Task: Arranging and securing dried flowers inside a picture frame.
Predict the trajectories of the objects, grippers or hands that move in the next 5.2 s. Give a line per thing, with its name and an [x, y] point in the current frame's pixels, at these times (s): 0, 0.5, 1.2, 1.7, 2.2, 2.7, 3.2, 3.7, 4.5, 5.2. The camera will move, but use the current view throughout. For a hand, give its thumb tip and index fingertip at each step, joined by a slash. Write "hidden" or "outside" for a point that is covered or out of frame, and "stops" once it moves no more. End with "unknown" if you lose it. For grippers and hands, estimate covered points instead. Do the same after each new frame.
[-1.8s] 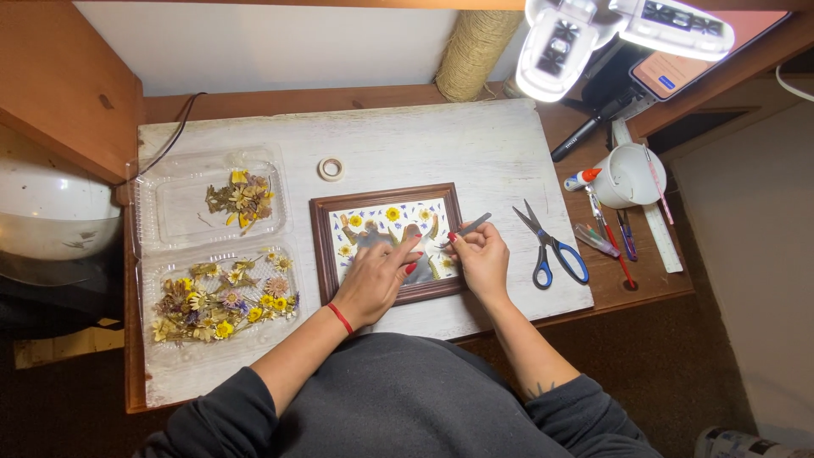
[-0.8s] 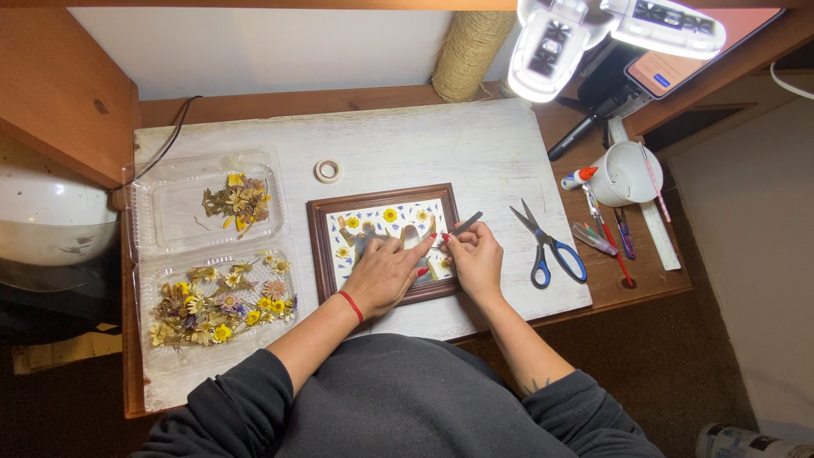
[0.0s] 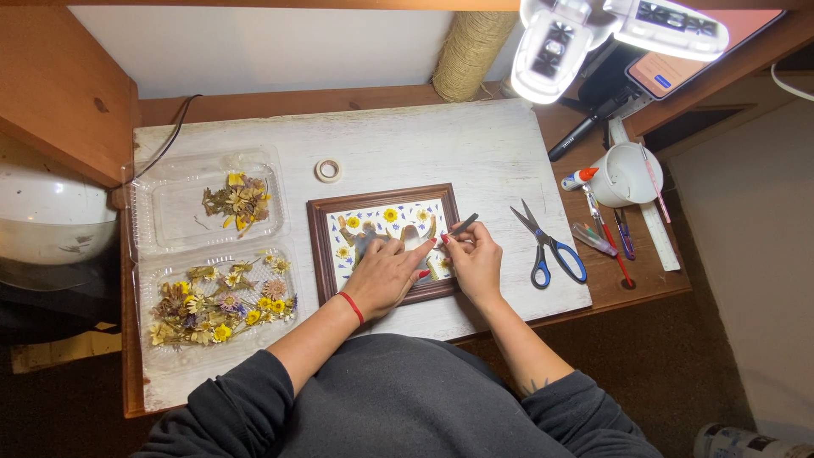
metal tweezers: [460, 228] [460, 227] [521, 217] [514, 214] [514, 211] [515, 212] [507, 211] [511, 209] [460, 221] [461, 221]
bright yellow dried flower: hidden hidden hidden [478, 226] [478, 229] [477, 231] [478, 231] [479, 233] [429, 248] [431, 245]
left hand: [420, 272]/[431, 240] [421, 274]/[433, 242] [468, 262]/[480, 227] [479, 263]/[486, 228] [482, 265]/[487, 227] [481, 270]/[489, 232] [481, 283]/[480, 237] [472, 257]/[472, 216] [410, 277]/[417, 252] [429, 291]/[434, 252]
right hand: [448, 237]/[452, 231] [447, 235]/[452, 230] [510, 223]/[514, 217] [502, 219]/[503, 212] [502, 217]/[503, 209] [506, 220]/[505, 212] [496, 220]/[496, 214] [501, 218]/[501, 213] [450, 231]/[450, 225] [450, 230]/[451, 227]

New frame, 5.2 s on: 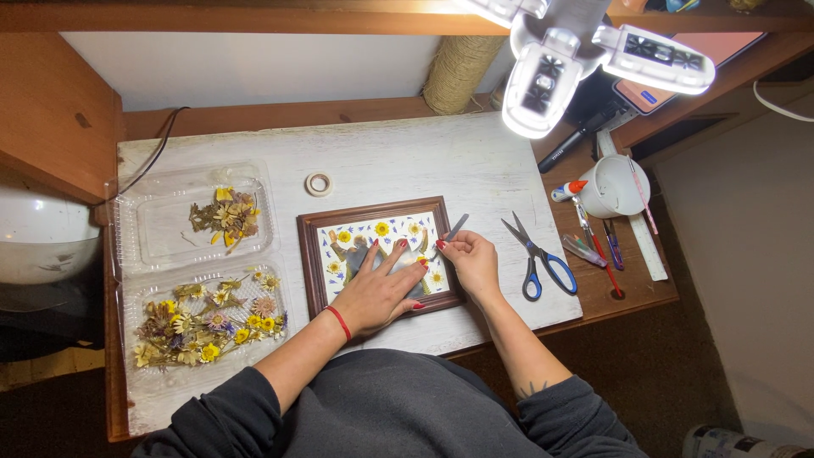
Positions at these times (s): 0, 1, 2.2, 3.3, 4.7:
metal tweezers: [452, 234] [467, 243] [412, 276] [427, 274] [485, 242]
left hand: [421, 306]/[425, 267] [403, 304]/[402, 257] [358, 338]/[362, 294] [357, 333]/[358, 289] [322, 197]/[322, 191]
right hand: [442, 244]/[442, 240] [462, 251]/[456, 259] [415, 286]/[420, 280] [435, 283]/[436, 283] [480, 243]/[493, 237]

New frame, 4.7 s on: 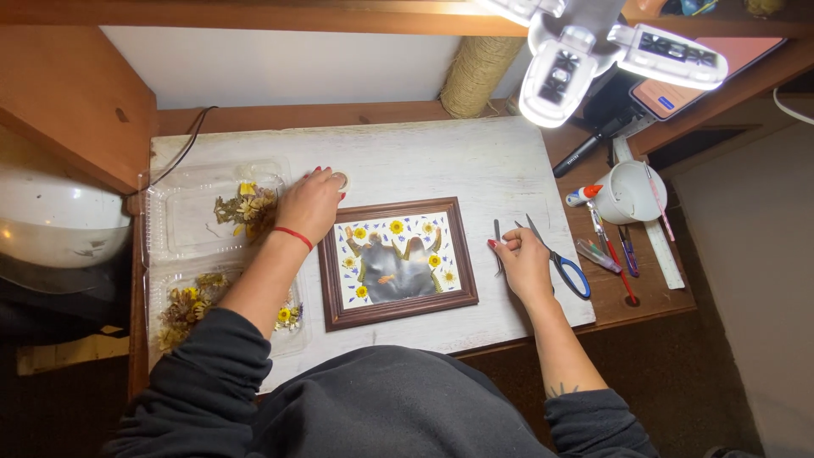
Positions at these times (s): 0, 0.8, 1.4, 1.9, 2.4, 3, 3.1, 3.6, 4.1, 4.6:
roll of white tape: [337, 181] [337, 162] [403, 288] [401, 317] [403, 328] [404, 339] [408, 333] [413, 338] stops
left hand: [338, 193]/[339, 188] [336, 169]/[331, 163] [388, 302]/[396, 295] [395, 340]/[406, 326] [405, 349]/[398, 348] [406, 361]/[411, 349] [405, 361]/[409, 350] [407, 367]/[413, 360] [412, 371]/[414, 359] [401, 359]/[414, 348]
right hand: [494, 244]/[507, 239] [514, 243]/[520, 237] [401, 310]/[400, 272] [411, 330]/[405, 312] [407, 332]/[402, 320] [413, 339]/[408, 331] [412, 348]/[405, 342] [416, 340]/[419, 326] [422, 347]/[422, 338] [420, 336]/[424, 325]

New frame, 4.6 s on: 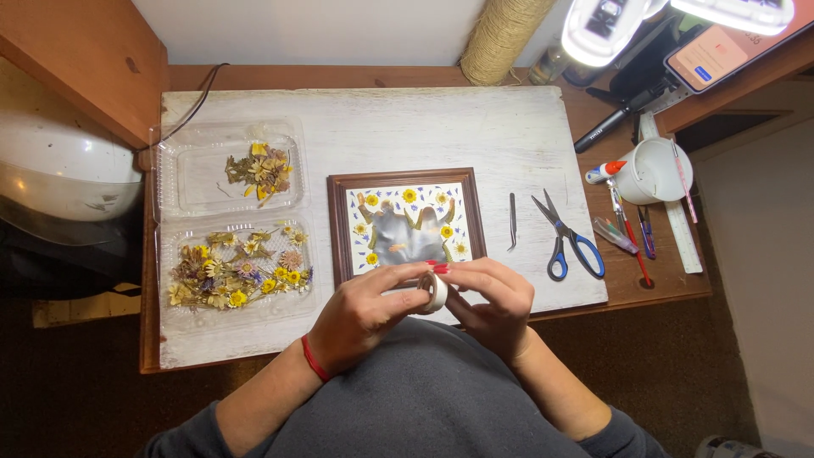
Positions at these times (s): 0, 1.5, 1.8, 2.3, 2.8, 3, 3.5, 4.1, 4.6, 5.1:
roll of white tape: [432, 293] [428, 290] [424, 290] [421, 285] [421, 286] [421, 288] [421, 285] [418, 285] [415, 271] [404, 273]
left hand: [419, 304]/[434, 293] [411, 298]/[417, 288] [415, 302]/[413, 288] [418, 301]/[411, 276] [415, 299]/[424, 275] [420, 298]/[431, 274] [418, 302]/[431, 278] [414, 298]/[427, 275] [412, 292]/[421, 256] [405, 294]/[408, 260]
right hand: [439, 284]/[444, 270] [438, 298]/[440, 288] [435, 298]/[439, 291] [436, 296]/[439, 288] [434, 293]/[438, 287] [437, 291]/[441, 285] [434, 285]/[441, 274] [554, 250]/[571, 233] [566, 265]/[589, 236] [575, 270]/[577, 242]

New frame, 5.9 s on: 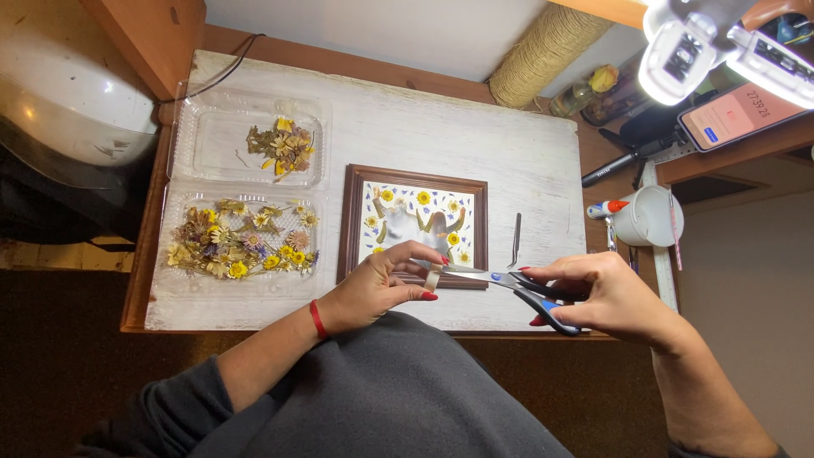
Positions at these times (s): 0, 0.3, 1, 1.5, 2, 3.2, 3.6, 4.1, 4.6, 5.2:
roll of white tape: [432, 277] [432, 278] [433, 275] [434, 271] [431, 221] [412, 124] stops
blue-handled scissors: [511, 282] [508, 280] [507, 279] [509, 276] [542, 244] [650, 241] stops
small piece of white tape: hidden hidden hidden hidden hidden [479, 191] [468, 206] [467, 212] stops
left hand: [428, 295]/[443, 265] [433, 297]/[445, 267] [434, 294]/[444, 262] [432, 288]/[445, 257] [424, 245]/[436, 197] [464, 194]/[486, 181] [456, 214]/[475, 200] [454, 219]/[474, 210] [445, 215]/[470, 211] [446, 219]/[471, 213]
right hand: [546, 316]/[524, 268] [539, 312]/[516, 266] [540, 307]/[511, 260] [542, 302]/[519, 269] [548, 292]/[537, 258] [507, 206]/[489, 192] [483, 214]/[466, 200] [482, 220]/[468, 211] stops

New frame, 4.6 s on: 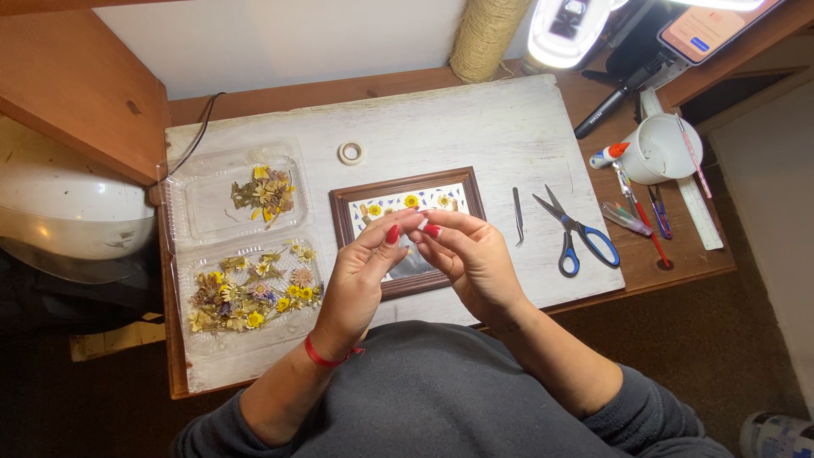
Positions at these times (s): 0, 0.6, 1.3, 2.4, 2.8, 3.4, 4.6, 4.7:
metal tweezers: [518, 215] [518, 215] [518, 215] [518, 210] [508, 200] [479, 218] [550, 198] [536, 200]
left hand: [395, 232]/[422, 219] [400, 234]/[426, 219] [425, 249]/[434, 220] [460, 301]/[477, 259] [462, 303]/[477, 260] [460, 304]/[476, 264] [374, 213]/[432, 225] [371, 212]/[433, 227]
right hand: [439, 228]/[425, 218] [438, 227]/[429, 215] [548, 192]/[551, 185] [524, 221]/[528, 221] [511, 210]/[514, 196] [476, 227]/[478, 220] [537, 202]/[539, 198] [532, 203]/[532, 199]

